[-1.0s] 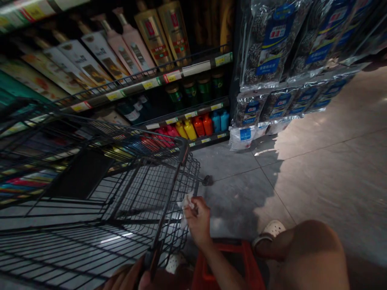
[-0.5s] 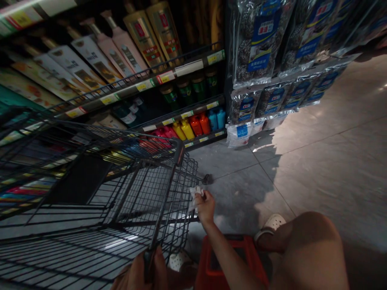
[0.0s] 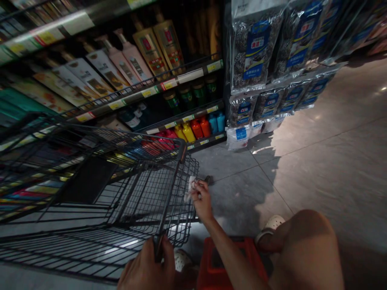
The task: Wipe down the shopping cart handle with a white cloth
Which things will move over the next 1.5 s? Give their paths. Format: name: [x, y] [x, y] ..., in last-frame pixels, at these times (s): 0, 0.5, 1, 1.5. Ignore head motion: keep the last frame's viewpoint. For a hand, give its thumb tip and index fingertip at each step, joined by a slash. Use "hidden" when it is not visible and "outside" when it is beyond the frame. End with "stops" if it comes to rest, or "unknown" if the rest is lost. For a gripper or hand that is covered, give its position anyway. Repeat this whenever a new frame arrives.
white cloth: [192, 187] [187, 208] [198, 192] [187, 192]
right hand: [192, 190]/[191, 184] [190, 209]/[186, 206] [198, 195]/[196, 191] [188, 194]/[185, 195]

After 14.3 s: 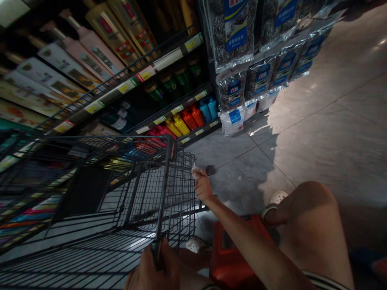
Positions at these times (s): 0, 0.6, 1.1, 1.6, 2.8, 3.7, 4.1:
white cloth: [196, 172] [198, 174] [196, 155] [198, 174] [198, 185] [200, 182] [201, 203]
right hand: [192, 170]/[191, 173] [198, 176]/[194, 175] [196, 157]/[193, 155] [194, 177]/[192, 175] [200, 193]/[193, 189] [203, 190]/[196, 184] [204, 212]/[195, 206]

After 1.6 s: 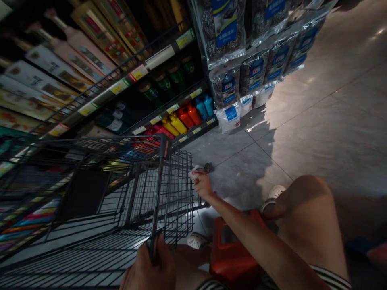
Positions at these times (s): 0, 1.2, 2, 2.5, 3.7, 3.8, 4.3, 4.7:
black wire shopping cart: [102, 208] [102, 209] [104, 204] [102, 199] [39, 228] [37, 230] [36, 228] [45, 223]
white cloth: [195, 172] [195, 183] [196, 180] [198, 201] [195, 191] [199, 188] [190, 167] [195, 193]
left hand: [156, 238]/[151, 256] [161, 226]/[155, 241] [165, 215]/[160, 226] [167, 212]/[166, 221] [160, 246]/[154, 244] [163, 239]/[156, 238] [176, 212]/[172, 210] [178, 207]/[172, 208]
right hand: [191, 175]/[189, 173] [197, 191]/[190, 187] [200, 188]/[193, 182] [201, 209]/[192, 203] [195, 194]/[190, 191] [194, 188]/[191, 186] [193, 176]/[189, 164] [198, 203]/[190, 193]

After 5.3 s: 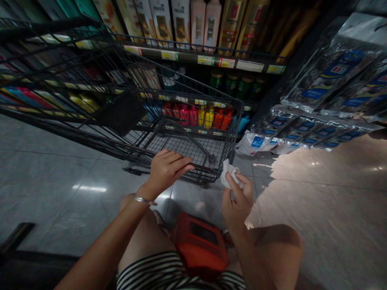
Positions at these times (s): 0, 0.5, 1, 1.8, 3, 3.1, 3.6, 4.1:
black wire shopping cart: [140, 114] [143, 113] [148, 115] [147, 114] stops
white cloth: [229, 174] [243, 158] [221, 170] [217, 169] [222, 174] [224, 173] [212, 162] [219, 166]
left hand: [193, 168]/[190, 161] [208, 159]/[203, 156] [213, 157]/[206, 155] [216, 156]/[208, 154] [196, 158]/[198, 146] [187, 158]/[190, 145] [182, 149]/[177, 145] [186, 150]/[185, 145]
right hand: [232, 185]/[225, 174] [242, 167]/[241, 158] [225, 178]/[218, 170] [222, 173]/[215, 167] [227, 179]/[221, 172] [228, 181]/[223, 174] [218, 168]/[210, 161] [225, 174]/[218, 167]

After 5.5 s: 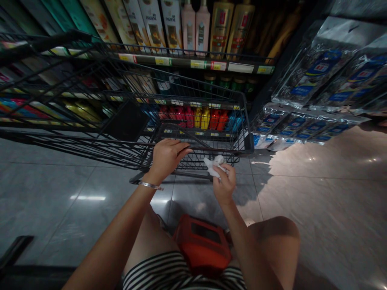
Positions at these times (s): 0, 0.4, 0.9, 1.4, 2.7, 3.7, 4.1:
white cloth: [214, 166] [205, 159] [209, 168] [211, 170] [209, 168] [218, 158] [202, 161]
left hand: [193, 150]/[189, 146] [194, 151]/[189, 147] [195, 150]/[190, 147] [195, 150]/[190, 147] [197, 151]/[192, 148] [158, 148]/[161, 142] [161, 147]/[160, 143]
right hand: [219, 173]/[212, 168] [209, 164]/[201, 158] [212, 173]/[206, 167] [209, 165]/[212, 166] [208, 163]/[212, 164] [213, 161]/[213, 160] [206, 168]/[199, 162]

